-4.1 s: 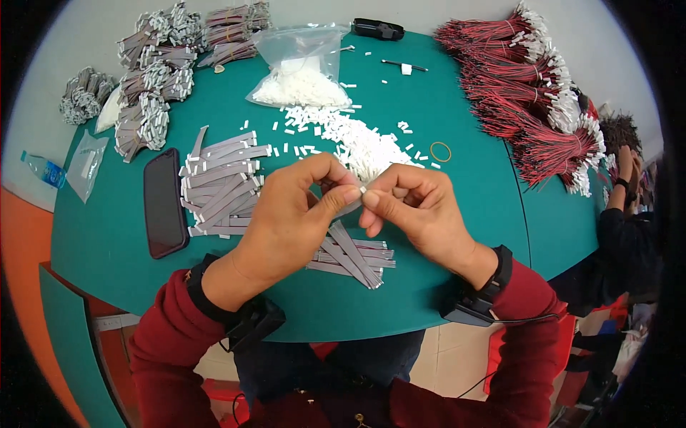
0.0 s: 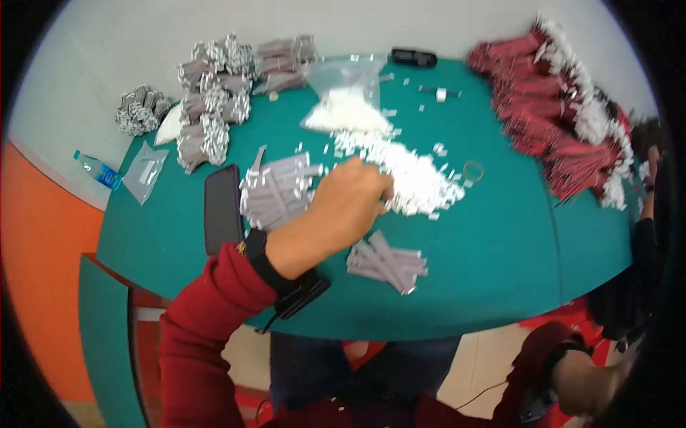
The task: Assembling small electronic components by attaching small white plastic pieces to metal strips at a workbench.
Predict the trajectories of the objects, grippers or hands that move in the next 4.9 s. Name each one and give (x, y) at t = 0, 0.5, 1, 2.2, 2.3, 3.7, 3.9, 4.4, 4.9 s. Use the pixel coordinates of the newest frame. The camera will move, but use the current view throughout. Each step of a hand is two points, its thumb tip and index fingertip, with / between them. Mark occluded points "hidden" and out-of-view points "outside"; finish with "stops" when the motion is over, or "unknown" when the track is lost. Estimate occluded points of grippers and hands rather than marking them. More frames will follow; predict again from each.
gray ribbon cable: (390, 260) (390, 260) (391, 260) (411, 206) (411, 207) (409, 223) (403, 209) (403, 202) (417, 184)
left hand: (376, 207)/(383, 197) (359, 188)/(364, 182) (378, 188)/(380, 183) (388, 181)/(396, 184) (389, 183)/(396, 185) (396, 190)/(399, 189) (398, 192)/(402, 194) (398, 191)/(402, 191) (378, 209)/(385, 196)

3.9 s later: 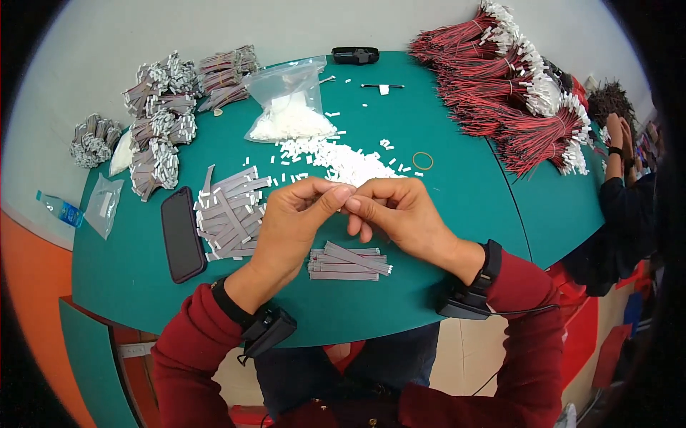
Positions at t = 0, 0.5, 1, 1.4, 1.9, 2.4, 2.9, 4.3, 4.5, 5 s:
gray ribbon cable: (352, 210) (351, 203) (363, 183) (358, 188) (353, 195) (349, 202) (348, 205) (350, 205) stops
small white plastic connector: hidden hidden hidden (335, 205) (338, 191) (338, 196) (338, 200) (343, 203) (343, 202) (346, 207)
left hand: (344, 194)/(349, 195) (344, 192)/(349, 191) (329, 212)/(334, 198) (330, 211)/(329, 201) (331, 193)/(331, 191) (326, 194)/(337, 188) (331, 198)/(342, 194) (336, 201)/(344, 197) (335, 201)/(345, 197) (342, 205)/(346, 199)
right hand: (352, 202)/(348, 217) (354, 196)/(351, 210) (361, 184)/(359, 200) unknown

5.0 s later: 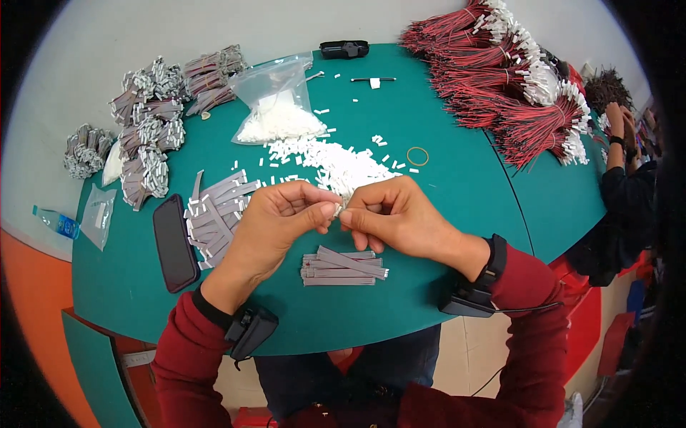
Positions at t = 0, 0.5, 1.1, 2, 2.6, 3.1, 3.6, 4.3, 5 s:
left hand: (332, 207)/(337, 201) (330, 207)/(335, 199) (333, 207)/(337, 202) (330, 207)/(336, 201) (327, 206)/(336, 202) (333, 209)/(339, 204) (323, 195)/(326, 209) (337, 208)/(329, 225) unknown

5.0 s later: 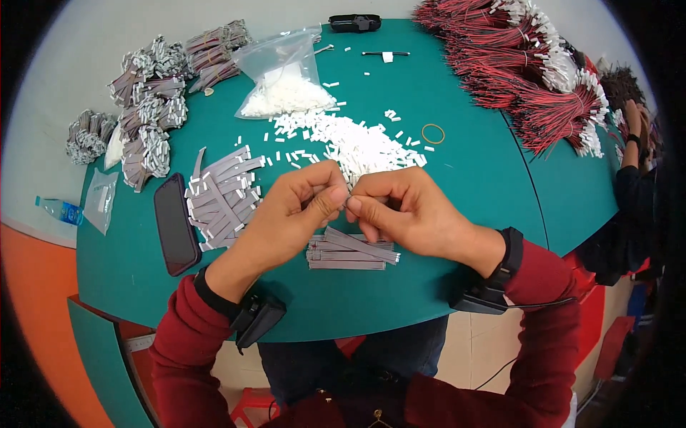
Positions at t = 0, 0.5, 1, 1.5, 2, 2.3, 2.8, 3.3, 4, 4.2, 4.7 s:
gray ribbon cable: (350, 198) (354, 201) (368, 149) (355, 174) (353, 184) (356, 187) (360, 188) (356, 187) (361, 194) (361, 198) (359, 199)
right hand: (350, 205)/(355, 225) (348, 202)/(353, 224) (385, 133)/(381, 152) (357, 178)/(360, 191) (354, 187)/(347, 192) (355, 186)/(345, 190) (358, 184)/(347, 187) (356, 189)/(348, 192) (357, 184)/(349, 194) (355, 190)/(349, 199) (352, 193)/(349, 201)

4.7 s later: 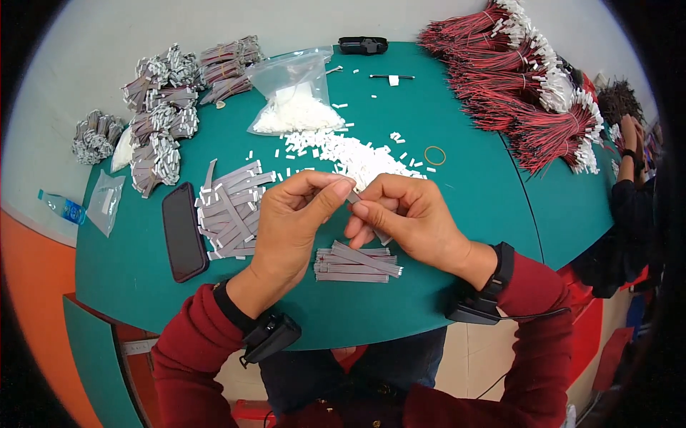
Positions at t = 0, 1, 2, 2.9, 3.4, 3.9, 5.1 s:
gray ribbon cable: (367, 214) (361, 201) (369, 180) (359, 199) (356, 207) stops
small white plastic connector: hidden hidden (329, 194) (344, 195) (346, 200) (348, 203) (357, 206)
left hand: (345, 188)/(351, 184) (350, 187)/(359, 193) (322, 194)/(322, 185) (340, 193)/(336, 188) (341, 198)/(344, 192) (345, 204)/(346, 195) (348, 213)/(347, 202)
right hand: (361, 208)/(357, 216) (362, 201)/(360, 215) (372, 181)/(365, 193) (365, 202)/(362, 214) (362, 211)/(360, 222) (362, 213)/(359, 222) (361, 214)/(366, 229)

